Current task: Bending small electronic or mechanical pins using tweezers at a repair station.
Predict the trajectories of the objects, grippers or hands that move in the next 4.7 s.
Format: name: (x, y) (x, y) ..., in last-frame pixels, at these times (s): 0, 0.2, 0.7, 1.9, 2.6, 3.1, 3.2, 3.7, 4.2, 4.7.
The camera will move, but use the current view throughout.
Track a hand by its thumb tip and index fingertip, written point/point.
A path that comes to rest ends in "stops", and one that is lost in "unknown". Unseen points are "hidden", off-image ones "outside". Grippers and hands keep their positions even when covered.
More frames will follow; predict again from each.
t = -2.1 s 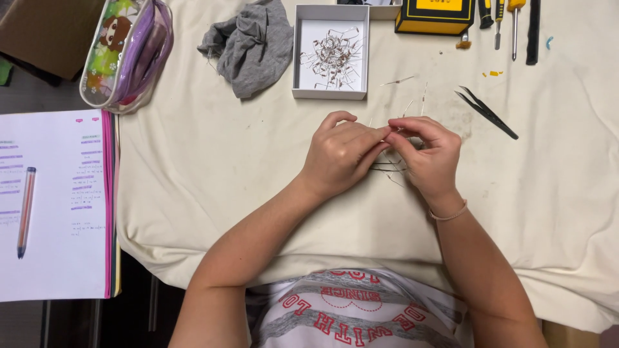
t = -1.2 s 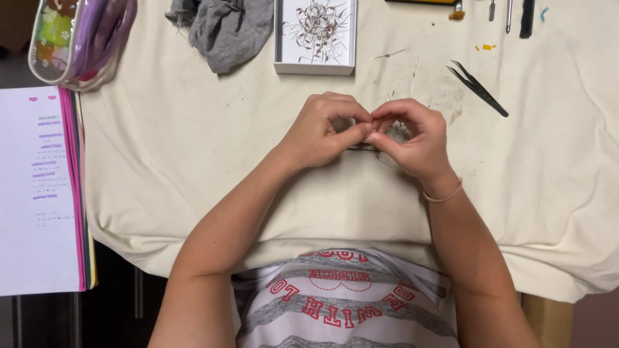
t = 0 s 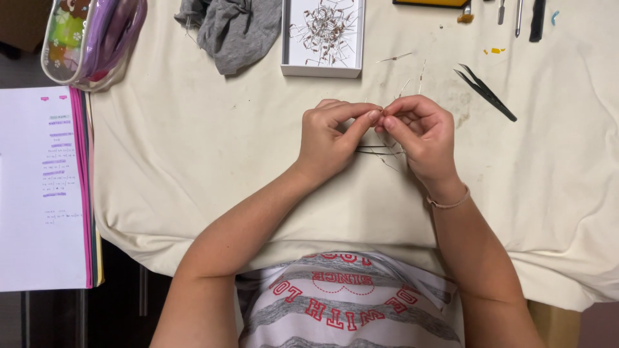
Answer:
straight black tweezers: (363, 149) (363, 149) (363, 149) (363, 149) (363, 149) (363, 153) (358, 154) (362, 155) (350, 126) (344, 126)
thin metal pin: (382, 114) (382, 113) (376, 118) (362, 118) (360, 123) (375, 112) (379, 122) (375, 126) (371, 130) (367, 134)
left hand: (374, 112)/(381, 111) (370, 109)/(380, 105) (372, 113)/(376, 108) outside outside (358, 145)/(354, 125) (353, 156)/(351, 137) (354, 155)/(355, 150) (366, 134)/(369, 121) (363, 130)/(365, 127)
right hand: (383, 120)/(386, 113) (390, 114)/(391, 110) (378, 122)/(382, 113) (381, 123)/(379, 122) (383, 125)/(378, 131) (398, 111)/(396, 113) (405, 109)/(402, 110) (428, 101)/(427, 99) (405, 118)/(402, 95) (370, 137)/(372, 124)

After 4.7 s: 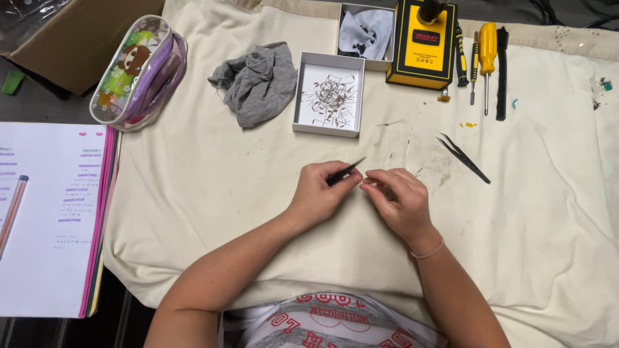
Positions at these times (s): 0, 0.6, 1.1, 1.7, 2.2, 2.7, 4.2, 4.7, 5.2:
straight black tweezers: (343, 172) (363, 174) (376, 176) (376, 177) (376, 177) (375, 178) (380, 184) stops
thin metal pin: (363, 181) (399, 153) (385, 163) (384, 166) (383, 166) (379, 169) (389, 174) stops
left hand: (360, 177)/(361, 174) (369, 179)/(378, 171) (370, 182)/(380, 192) (371, 183)/(380, 197) (368, 182)/(378, 198) (370, 182)/(378, 199) (378, 188)/(386, 207) stops
right hand: (366, 183)/(368, 173) (409, 162)/(407, 156) (394, 169)/(390, 165) (395, 170)/(390, 167) (438, 159)/(422, 137) (397, 172)/(374, 165) (390, 187)/(376, 161) (398, 185)/(371, 165) (395, 181)/(367, 173)

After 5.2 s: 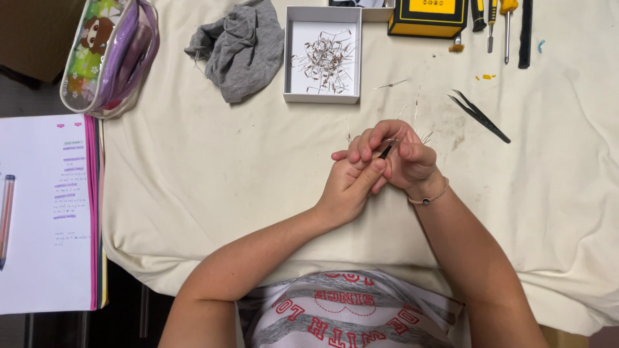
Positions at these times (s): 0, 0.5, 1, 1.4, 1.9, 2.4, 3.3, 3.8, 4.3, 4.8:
straight black tweezers: (385, 153) (382, 151) (382, 151) (377, 148) (379, 144) (372, 139) (379, 145) (379, 145) (334, 61) (322, 58)
thin metal pin: (393, 140) (389, 138) (389, 137) (385, 134) (384, 132) (381, 124) (386, 131) (388, 131) (346, 49) hidden
thin metal pin: (416, 103) (416, 103) (416, 103) (416, 103) (416, 103) (416, 103) (416, 103) (416, 103) (416, 103) (428, 92)
left hand: (383, 158)/(393, 179) (379, 159)/(392, 176) (379, 157)/(392, 174) (376, 154)/(389, 170) (374, 152)/(388, 168) (369, 146)/(382, 162) (375, 152)/(388, 170) (377, 151)/(390, 169) (326, 72)/(319, 90) (320, 55)/(317, 65)
right hand: (402, 151)/(370, 144) (399, 147)/(365, 147) (390, 151)/(370, 154) (395, 152)/(357, 143) (384, 144)/(369, 150) (382, 132)/(383, 127) (392, 142)/(371, 128) (390, 140)/(367, 143) (419, 107)/(434, 103) (430, 102)/(434, 104)

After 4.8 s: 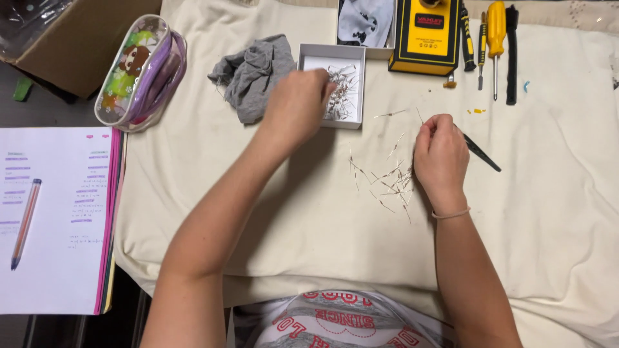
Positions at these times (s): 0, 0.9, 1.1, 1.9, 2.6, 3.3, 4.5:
straight black tweezers: (329, 87) (374, 153) (375, 151) (386, 163) (388, 167) (385, 164) (394, 171)
thin metal pin: (422, 119) (385, 138) (382, 138) (390, 148) (393, 156) (392, 153) (412, 156)
left hand: (327, 84)/(324, 92) (373, 158)/(381, 167) (370, 157)/(378, 170) (381, 170)/(387, 191) (383, 172)/(390, 194) (379, 171)/(388, 184) (391, 183)/(401, 180)
right hand: (426, 130)/(429, 131) (395, 142)/(394, 139) (393, 143)/(392, 142) (406, 163)/(389, 144) (395, 173)/(388, 152) (397, 172)/(390, 135) (428, 142)/(392, 130)

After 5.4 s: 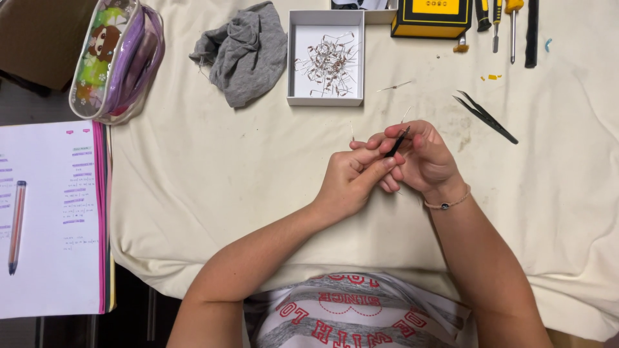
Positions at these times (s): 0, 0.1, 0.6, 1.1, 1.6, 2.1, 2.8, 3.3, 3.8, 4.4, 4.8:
straight black tweezers: (396, 147) (396, 146) (391, 143) (382, 133) (309, 57) (299, 24) (354, 130) (359, 135) (363, 137) (378, 133) (379, 133)
thin metal pin: (407, 131) (409, 131) (404, 124) (393, 113) hidden hidden hidden hidden hidden hidden hidden
left hand: (394, 159)/(403, 164) (393, 162)/(402, 159) (390, 156)/(400, 159) (382, 145)/(392, 143) (283, 64)/(288, 68) (267, 46)/(277, 54) (353, 134)/(366, 132) (358, 139)/(370, 138) (361, 144)/(372, 144) (371, 141)/(383, 144) (372, 139)/(384, 146)
right hand: (415, 136)/(383, 128) (412, 137)/(381, 127) (411, 145)/(387, 126) (429, 111)/(399, 96) (412, 128)/(405, 126) (416, 135)/(406, 138) (410, 125)/(411, 129) (399, 124)/(399, 126) (418, 118)/(412, 128) (399, 124)/(390, 126) (402, 122)/(393, 123)

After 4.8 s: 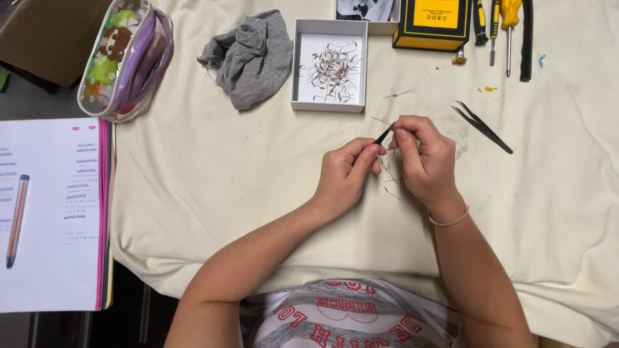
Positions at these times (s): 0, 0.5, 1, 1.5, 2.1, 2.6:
straight black tweezers: (381, 138) (393, 153) (396, 155) (399, 157) stops
thin metal pin: (390, 124) (406, 142) (408, 145) stops
left hand: (374, 144)/(385, 152) (387, 155)/(393, 174) (388, 161)/(398, 168) (389, 164)/(402, 165) (394, 166)/(403, 176) (391, 166)/(399, 180)
right hand: (403, 128)/(394, 130) (422, 137)/(394, 134) (413, 156)/(394, 138) (407, 158)/(399, 141) (406, 166)/(392, 124) (404, 161)/(395, 158)

